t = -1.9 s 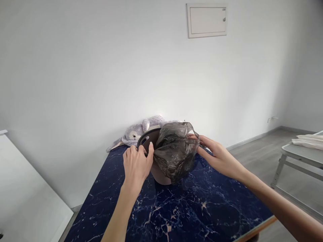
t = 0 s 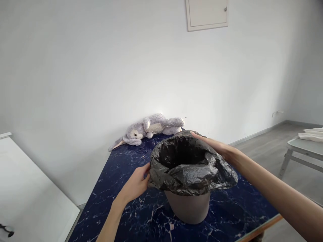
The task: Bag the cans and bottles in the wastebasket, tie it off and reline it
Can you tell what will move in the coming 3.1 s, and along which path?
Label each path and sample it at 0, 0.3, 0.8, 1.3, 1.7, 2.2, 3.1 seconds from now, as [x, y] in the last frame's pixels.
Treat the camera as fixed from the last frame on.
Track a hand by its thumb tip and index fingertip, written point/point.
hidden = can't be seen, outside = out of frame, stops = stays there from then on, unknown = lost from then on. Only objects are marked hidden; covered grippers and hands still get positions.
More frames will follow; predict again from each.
mauve wastebasket with black rim: [185, 183] [187, 182] [183, 174] [215, 152] stops
thin black bin liner: [189, 163] [188, 166] [183, 163] [215, 141] [219, 141] stops
left hand: [154, 167]/[157, 167] [151, 169]/[149, 147] [163, 187]/[159, 163] [148, 170]/[149, 166] [150, 171]/[150, 167] [151, 173]/[151, 171] [153, 174]/[154, 172]
right hand: [193, 131]/[184, 135] [205, 161]/[193, 133] [201, 177]/[200, 168] [223, 152]/[220, 141] [205, 177]/[200, 163] [165, 178]/[162, 172] [167, 179]/[164, 171]

